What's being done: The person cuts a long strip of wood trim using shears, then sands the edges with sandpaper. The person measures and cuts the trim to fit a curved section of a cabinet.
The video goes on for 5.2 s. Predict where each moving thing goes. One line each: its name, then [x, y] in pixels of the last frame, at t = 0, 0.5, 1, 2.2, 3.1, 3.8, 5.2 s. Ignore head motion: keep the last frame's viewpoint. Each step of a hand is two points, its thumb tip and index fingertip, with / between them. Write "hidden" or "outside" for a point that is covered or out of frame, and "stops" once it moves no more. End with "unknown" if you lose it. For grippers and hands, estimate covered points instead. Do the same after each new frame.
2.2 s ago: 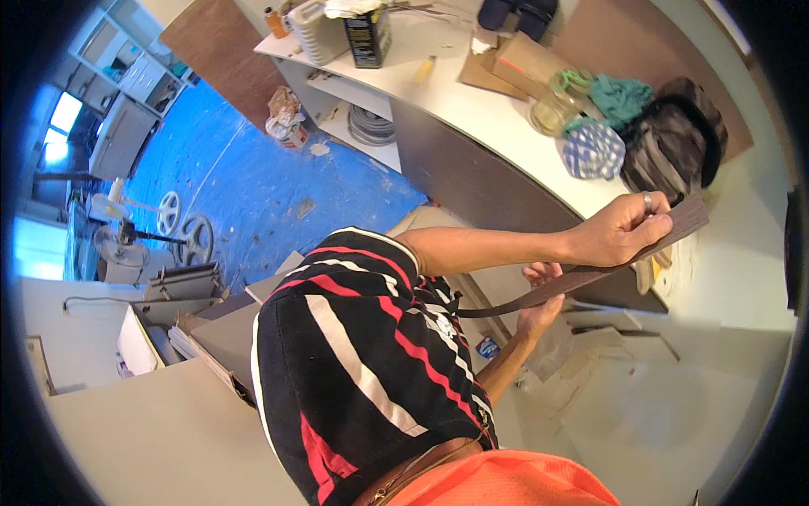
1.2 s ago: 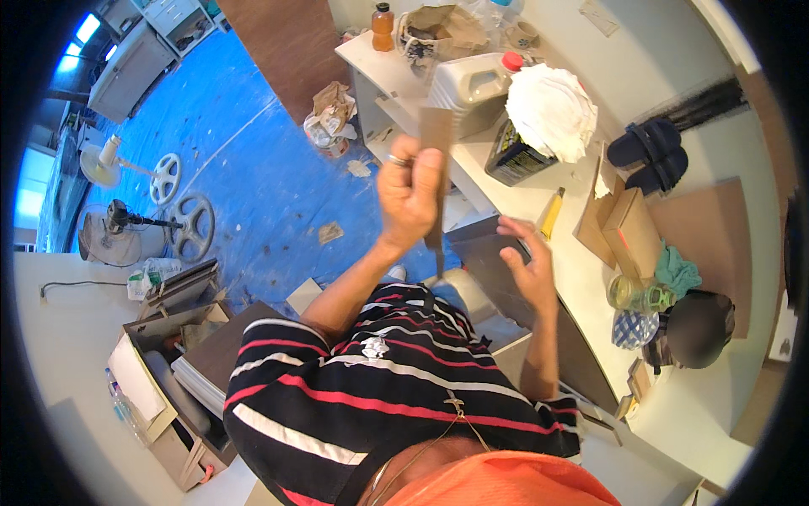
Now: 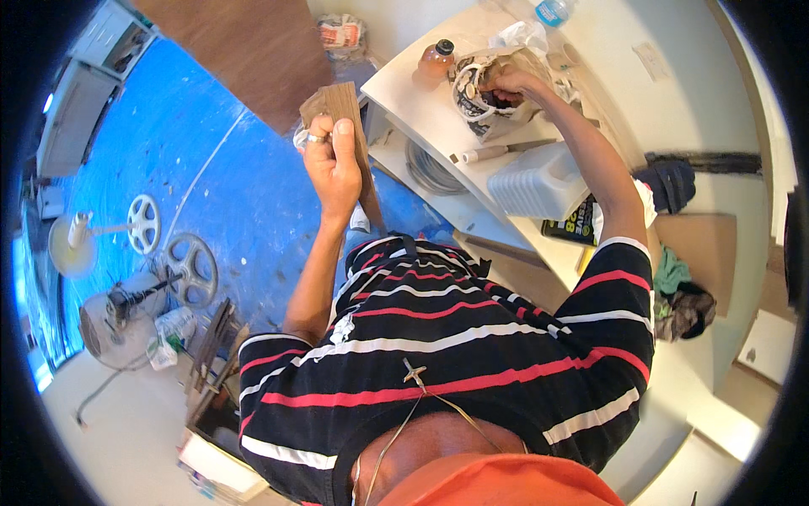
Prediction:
long brown wood-grain trim strip: [365, 183] [376, 141] [360, 206] [278, 282] [284, 305] [296, 308] [308, 324]
dark piece of sandpaper: hidden hidden hidden [317, 249] [328, 269] [345, 223] [351, 210]
left hand: [345, 125]/[349, 139] [374, 87]/[373, 101] [352, 156]/[354, 169] [304, 202]/[312, 217] [326, 228]/[326, 225] [321, 214]/[324, 207] [323, 195]/[325, 190]
right hand: [481, 85]/[494, 90] [535, 73]/[538, 78] [490, 64]/[489, 76] [273, 255]/[342, 218] [299, 280]/[380, 236] [295, 271]/[390, 209] [302, 263]/[372, 197]

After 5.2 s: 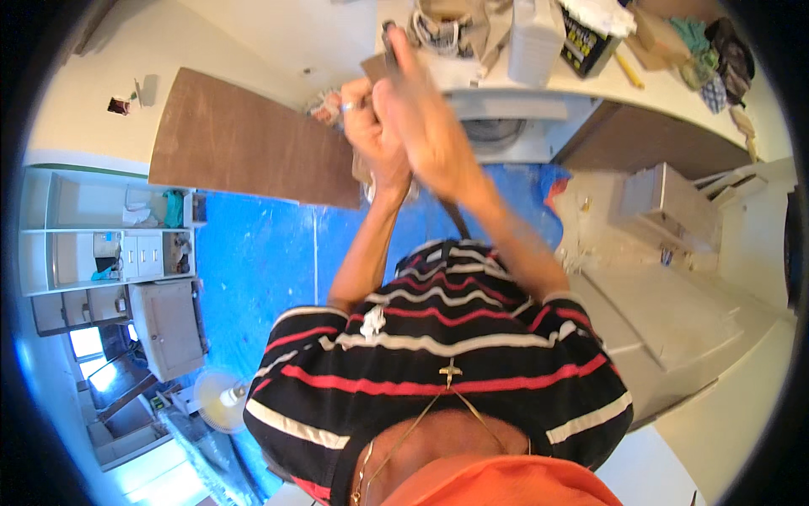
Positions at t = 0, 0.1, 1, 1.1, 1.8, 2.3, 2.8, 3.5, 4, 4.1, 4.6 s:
long brown wood-grain trim strip: [450, 209] [443, 200] [434, 192] [345, 60] [400, 137] [383, 132] [401, 144] [368, 126] [420, 139] [441, 143] [604, 182]
dark piece of sandpaper: [392, 57] [387, 55] [358, 71] [361, 86] [356, 23] [380, 74] [340, 36] hidden hidden hidden hidden
left hand: [380, 87]/[381, 91] [381, 86]/[380, 88] [356, 73]/[354, 78] [353, 74]/[353, 78] [353, 65]/[357, 72] [345, 68]/[350, 74] [349, 70]/[350, 72] [338, 72]/[345, 81] [423, 63]/[428, 72] [452, 65]/[455, 75] [641, 112]/[636, 118]
right hand: [393, 114]/[399, 50] [392, 114]/[392, 52] [366, 102]/[363, 42] [367, 104]/[364, 44] [371, 50]/[366, 31] [380, 93]/[383, 44] [352, 78]/[355, 29] outside [437, 60]/[443, 66] [471, 63]/[475, 75] [652, 134]/[652, 125]

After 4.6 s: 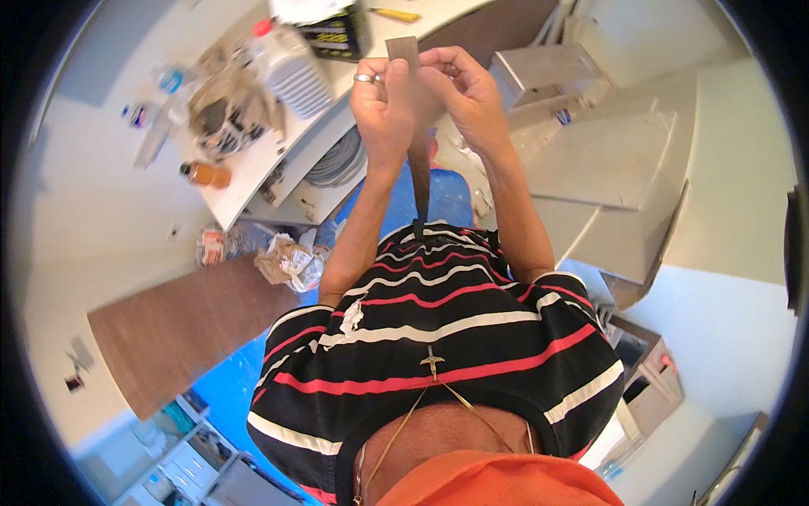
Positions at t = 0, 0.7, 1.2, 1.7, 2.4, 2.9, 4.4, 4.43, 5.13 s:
long brown wood-grain trim strip: [418, 158] [578, 96] [585, 45] [543, 41] [468, 70] [354, 180] [276, 241] [274, 241] [263, 238]
left hand: [397, 65]/[399, 74] [596, 60]/[590, 63] [607, 18]/[603, 21] [542, 12]/[534, 15] [435, 49]/[437, 57] [320, 174]/[324, 177] [267, 237]/[278, 236] [265, 237]/[276, 235] [255, 235]/[260, 234]
right hand: [425, 73]/[420, 63] [601, 70]/[601, 69] [609, 37]/[607, 35] [546, 15]/[548, 14] [453, 37]/[441, 41] [339, 165]/[329, 163] [214, 104]/[204, 96] [216, 102]/[206, 94] [218, 103]/[215, 98]

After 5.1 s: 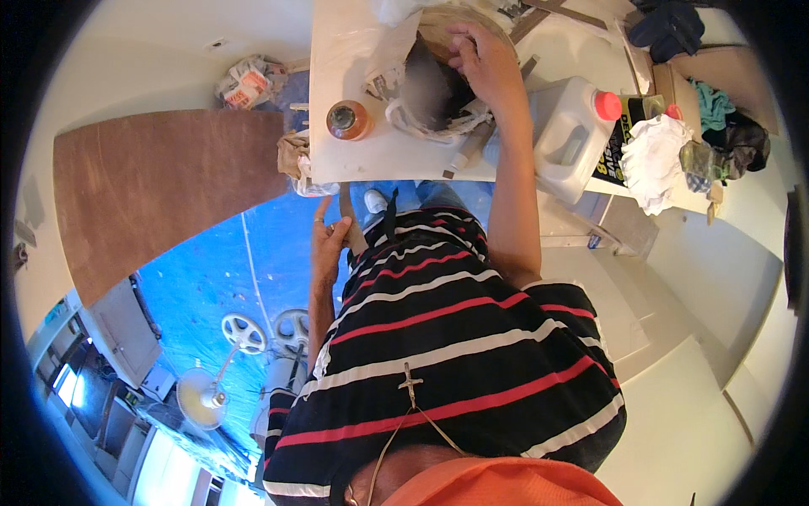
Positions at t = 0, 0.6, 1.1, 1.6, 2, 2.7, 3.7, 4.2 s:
long brown wood-grain trim strip: [350, 221] [335, 210] [307, 215] [313, 232] [346, 221] [434, 203] [482, 374] [474, 381]
wooden hand plane: hidden hidden [493, 65] [488, 65] [533, 60] [483, 190] [573, 345] [565, 373]
left hand: [347, 217]/[346, 206] [338, 223]/[341, 217] [307, 198]/[309, 196] [288, 182]/[300, 180] [332, 160]/[345, 161] [417, 219]/[414, 220] [542, 352]/[531, 345] [540, 368]/[531, 361]
right hand: [451, 45]/[450, 28] [476, 74]/[466, 51] [469, 60]/[476, 43] [477, 43]/[488, 19] [580, 54]/[559, 22] [542, 174]/[515, 107] [610, 364]/[606, 321] [597, 398]/[611, 357]

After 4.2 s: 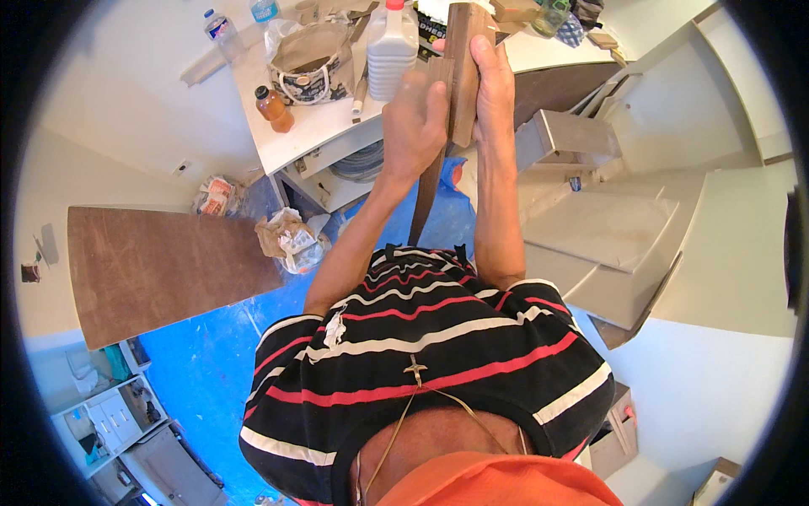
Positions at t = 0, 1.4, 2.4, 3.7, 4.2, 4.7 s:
long brown wood-grain trim strip: [430, 177] [474, 166] [346, 124] [350, 101] [325, 97] [346, 98]
wooden hand plane: [464, 72] [530, 116] [299, 49] hidden [325, 72] [325, 72]
left hand: [439, 84]/[435, 95] [501, 98]/[501, 109] [343, 123]/[340, 133] [345, 103]/[346, 112] [323, 75]/[326, 84] [344, 63]/[342, 73]
right hand: [485, 38]/[465, 28] [558, 97]/[535, 83] [313, 56]/[317, 39] [337, 78]/[337, 77] [332, 60]/[331, 54] [401, 59]/[400, 49]

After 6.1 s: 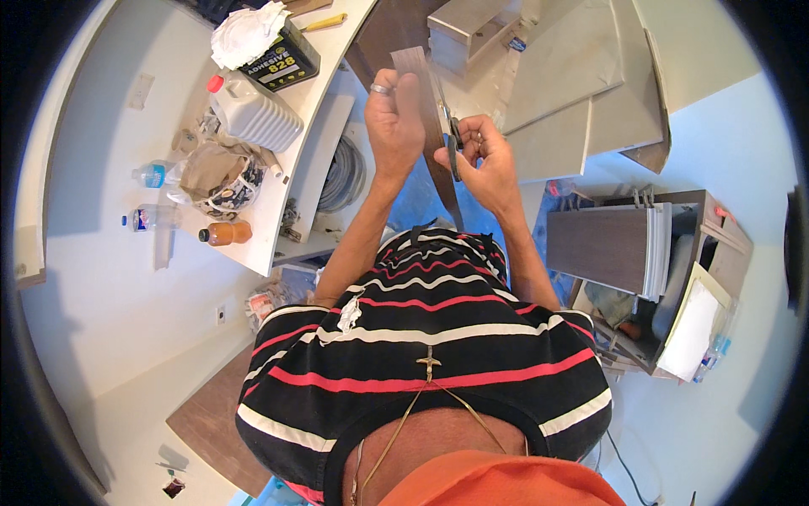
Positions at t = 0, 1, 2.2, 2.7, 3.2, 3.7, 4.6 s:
long brown wood-grain trim strip: [435, 145] [449, 113] [442, 104] [439, 120] [455, 121] [457, 122] [453, 115]
black-handled shears: [449, 126] [459, 108] [452, 106] [448, 115] [469, 117] [471, 115] [466, 110]
left hand: [410, 79]/[415, 93] [423, 52]/[432, 66] [414, 48]/[423, 61] [413, 55]/[411, 76] [437, 61]/[431, 82] [435, 56]/[433, 77] [429, 61]/[434, 70]
right hand: [435, 154]/[456, 136] [440, 127]/[464, 116] [435, 121]/[458, 117] [430, 147]/[455, 111] [447, 146]/[481, 130] stops

